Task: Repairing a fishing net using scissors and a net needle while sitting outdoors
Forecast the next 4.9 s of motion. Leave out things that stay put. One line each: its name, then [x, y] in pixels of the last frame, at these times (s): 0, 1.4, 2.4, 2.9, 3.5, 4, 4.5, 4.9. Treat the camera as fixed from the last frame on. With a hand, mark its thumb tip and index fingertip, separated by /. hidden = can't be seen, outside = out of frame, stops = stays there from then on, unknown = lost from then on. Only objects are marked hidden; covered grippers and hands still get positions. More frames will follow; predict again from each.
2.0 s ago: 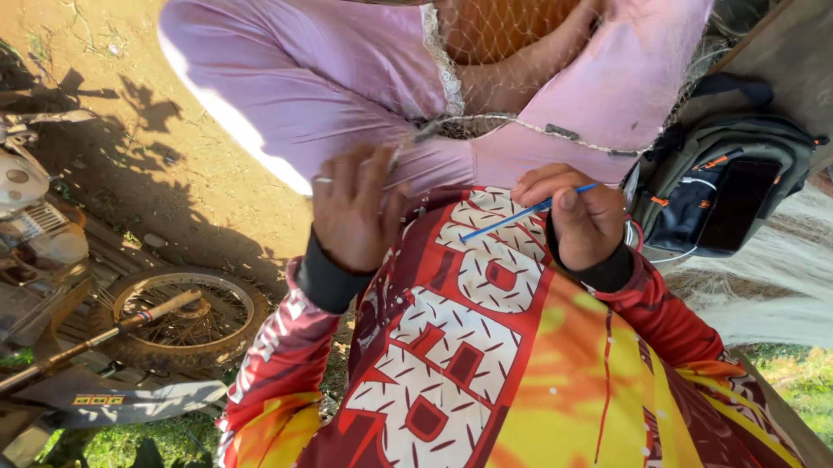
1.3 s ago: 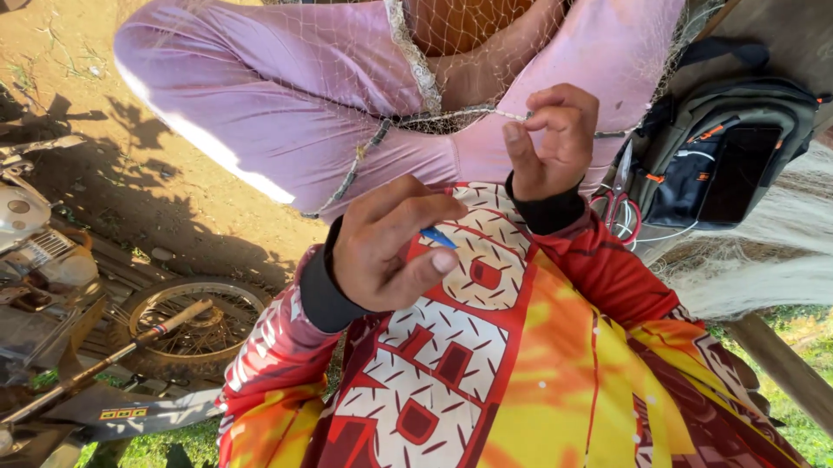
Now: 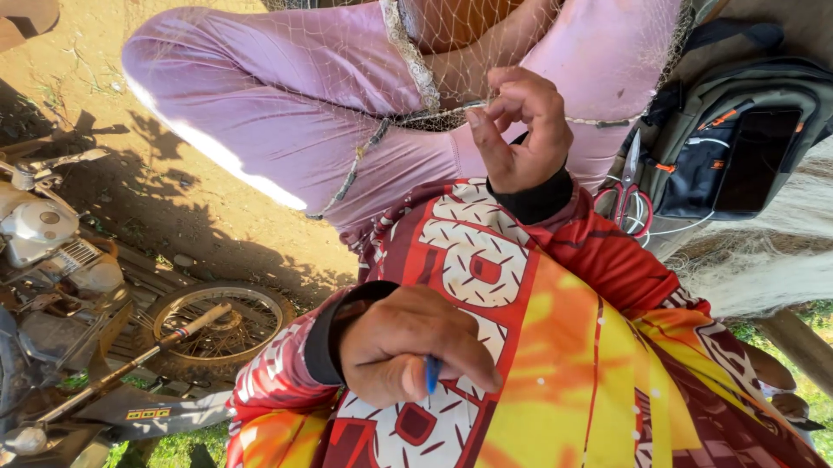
blue net needle: [431, 371] [402, 171] [473, 198] [468, 254] [482, 272] [439, 208] [447, 200] [456, 204]
fishing net with weighted rope: [475, 78] [514, 83] [531, 89] [531, 86] [487, 92] [475, 94] [467, 97] [474, 95]
left hand: [425, 380]/[479, 383] [458, 169]/[460, 154] [520, 217]/[538, 203] [470, 273]/[491, 252] [498, 281]/[515, 262] [458, 217]/[478, 193] [460, 201]/[462, 191] [465, 205]/[467, 195]
right hand: [472, 112]/[506, 86] [518, 229]/[515, 234] [528, 238]/[522, 244] [517, 211]/[509, 208] [495, 186]/[506, 182] [513, 187]/[516, 182] [519, 186]/[526, 187] [518, 185]/[526, 187]

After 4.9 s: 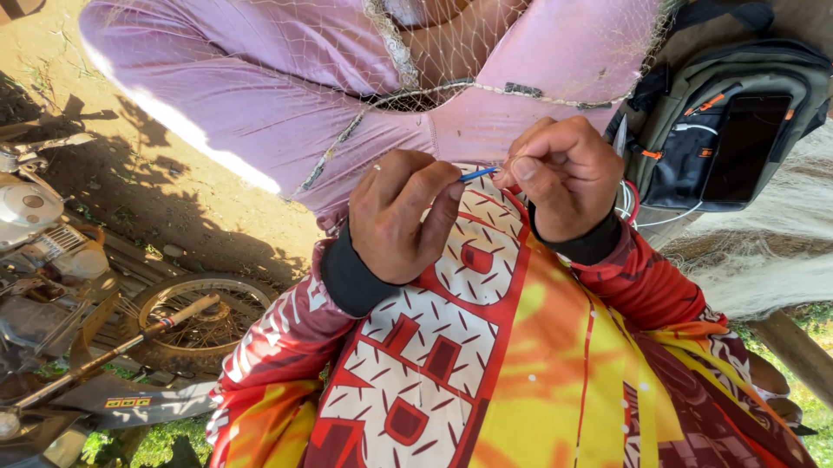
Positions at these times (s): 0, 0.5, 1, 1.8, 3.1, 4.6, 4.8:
blue net needle: [449, 181] [507, 178] [454, 195] [472, 223] [429, 294] [444, 148] [447, 146]
fishing net with weighted rope: [469, 62] [474, 60] [485, 62] [512, 60] [505, 54] [481, 58] [482, 58]
left hand: [459, 182]/[461, 171] [496, 187]/[510, 158] [466, 212]/[478, 183] [476, 222]/[490, 201] [466, 262]/[468, 205] [458, 146]/[459, 137] [456, 144]/[462, 131]
right hand: [517, 161]/[525, 164] [500, 156]/[503, 153] [481, 159]/[477, 154] [534, 205]/[511, 205] [497, 160]/[504, 151] stops

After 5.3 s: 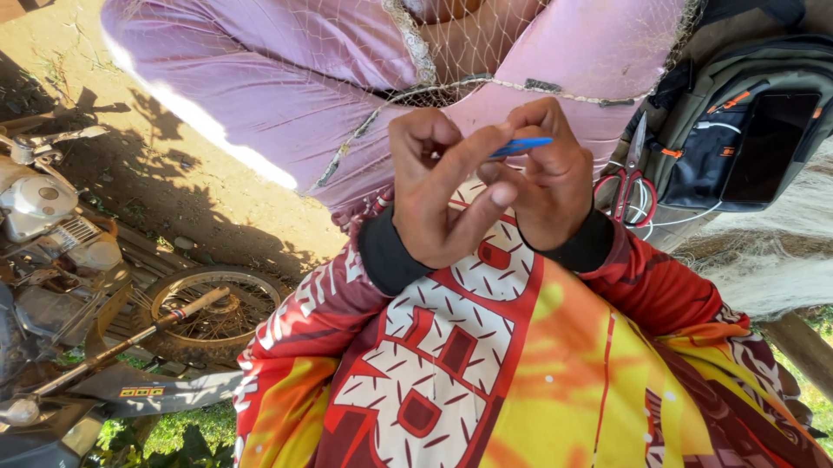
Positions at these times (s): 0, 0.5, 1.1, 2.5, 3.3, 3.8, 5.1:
blue net needle: [501, 149] [417, 195] [461, 238] [402, 157] [438, 213] [413, 209] [412, 301]
left hand: [510, 184]/[504, 122] [412, 210]/[423, 196] [465, 249]/[481, 225] [459, 173]/[457, 165] [436, 219]/[455, 212] [453, 219]/[468, 202] [417, 295]/[432, 284]
right hand: [481, 164]/[488, 160] [482, 158]/[491, 156] [491, 166]/[494, 163] [504, 184]/[500, 187] [485, 182]/[481, 180] [500, 151]/[496, 152] [480, 152]/[477, 156]

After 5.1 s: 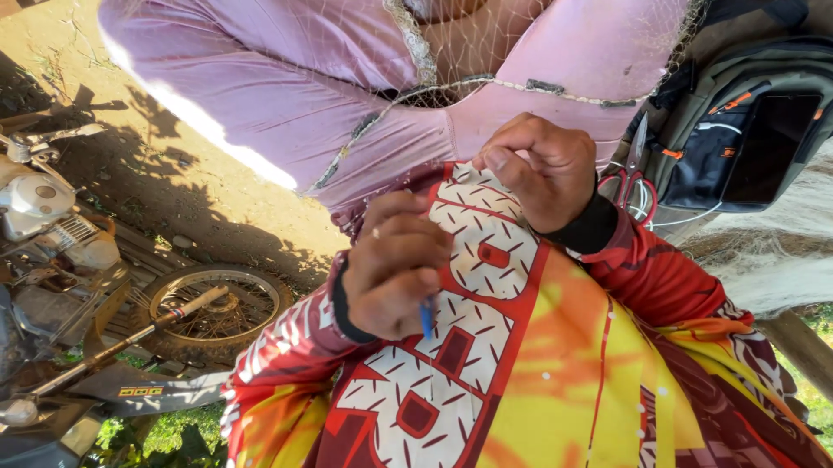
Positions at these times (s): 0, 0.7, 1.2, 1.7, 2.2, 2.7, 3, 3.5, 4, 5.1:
blue net needle: [424, 306] [454, 213] [462, 215] [469, 231] [471, 232] [471, 239] [475, 244] [428, 198] [455, 256] [512, 310]
fishing net with weighted rope: [487, 60] [503, 63] [509, 66] [512, 65] [508, 60] [499, 59] [494, 63] [489, 61] [492, 57] [515, 58]
left hand: [430, 299]/[444, 288] [456, 218]/[474, 205] [460, 218]/[472, 212] [480, 240]/[493, 232] [488, 241]/[502, 229] [492, 252]/[505, 239] [496, 255]/[504, 239] [460, 211]/[471, 180] [472, 252]/[473, 241] [542, 318]/[524, 307]
right hand: [490, 154]/[487, 158] [512, 191]/[498, 202] [516, 195]/[499, 211] [516, 187]/[503, 189] [501, 185]/[509, 185] [491, 193]/[511, 194] [486, 189]/[513, 187] [529, 179]/[561, 101] [507, 172]/[523, 138] [513, 184]/[529, 160]

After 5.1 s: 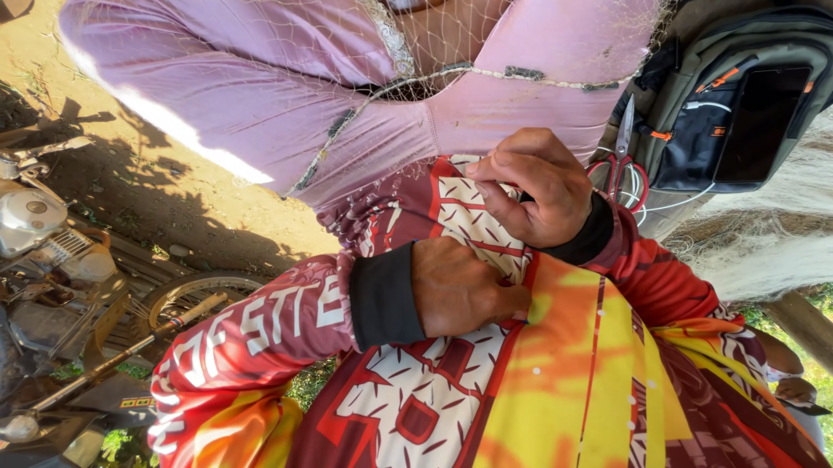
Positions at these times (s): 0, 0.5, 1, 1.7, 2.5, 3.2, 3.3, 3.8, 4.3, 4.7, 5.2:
blue net needle: [488, 306] [491, 310] [409, 224] [380, 180] [383, 175] [433, 147] [439, 171] [375, 177] [429, 248] [350, 230] [356, 154]
fishing net with weighted rope: [466, 52] [463, 53] [460, 58] [441, 64] [432, 65] [415, 73] [417, 73] [423, 71] [429, 64] [434, 61] [448, 60]
left hand: [518, 311]/[501, 301] [525, 314]/[508, 300] [430, 241]/[443, 212] [426, 193]/[433, 154] [417, 180]/[416, 142] [441, 154]/[440, 126] [447, 183]/[435, 155] [381, 207]/[384, 172] [442, 259]/[451, 239] [346, 231]/[363, 191] [343, 152]/[339, 135]
right hand: [477, 179]/[488, 154] [464, 180]/[475, 177] [495, 162]/[506, 50] [490, 169]/[519, 59] [480, 169]/[515, 66] [447, 167]/[484, 118] [434, 186]/[462, 160] [436, 156]/[460, 165] [441, 206]/[442, 212] [465, 174]/[480, 168] [470, 184]/[476, 176]

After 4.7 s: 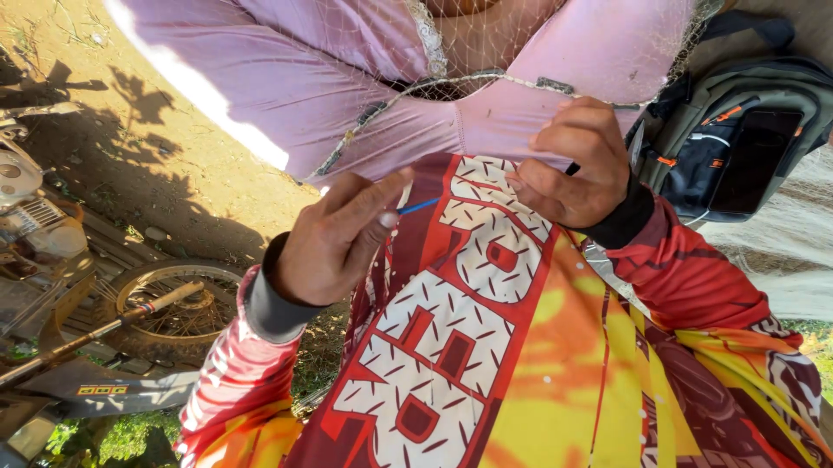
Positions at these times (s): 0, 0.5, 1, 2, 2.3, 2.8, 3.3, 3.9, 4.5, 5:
blue net needle: [393, 214] [414, 138] [460, 155] [482, 271] [457, 240] [471, 252] [396, 157] [428, 314] [482, 244] hidden
fishing net with weighted rope: [495, 58] [506, 60] [510, 59] [515, 61] [507, 61] [478, 65] [459, 65] [476, 63] [497, 56] [526, 46]
left hand: [389, 215]/[410, 177] [400, 135]/[402, 117] [468, 164]/[506, 134] [495, 269]/[500, 262] [469, 243]/[488, 220] [505, 278]/[501, 218] [435, 153]/[427, 127] [449, 274]/[450, 270] [491, 241]/[480, 242] [533, 259]/[525, 256]
right hand: [510, 173]/[523, 169] [509, 184]/[517, 177] [501, 185]/[500, 187] [492, 173]/[490, 168] [496, 160]/[494, 149] [489, 141]/[489, 134] [515, 128]/[504, 149] [482, 132]/[478, 141] [516, 160]/[501, 157] [549, 182]/[519, 183]

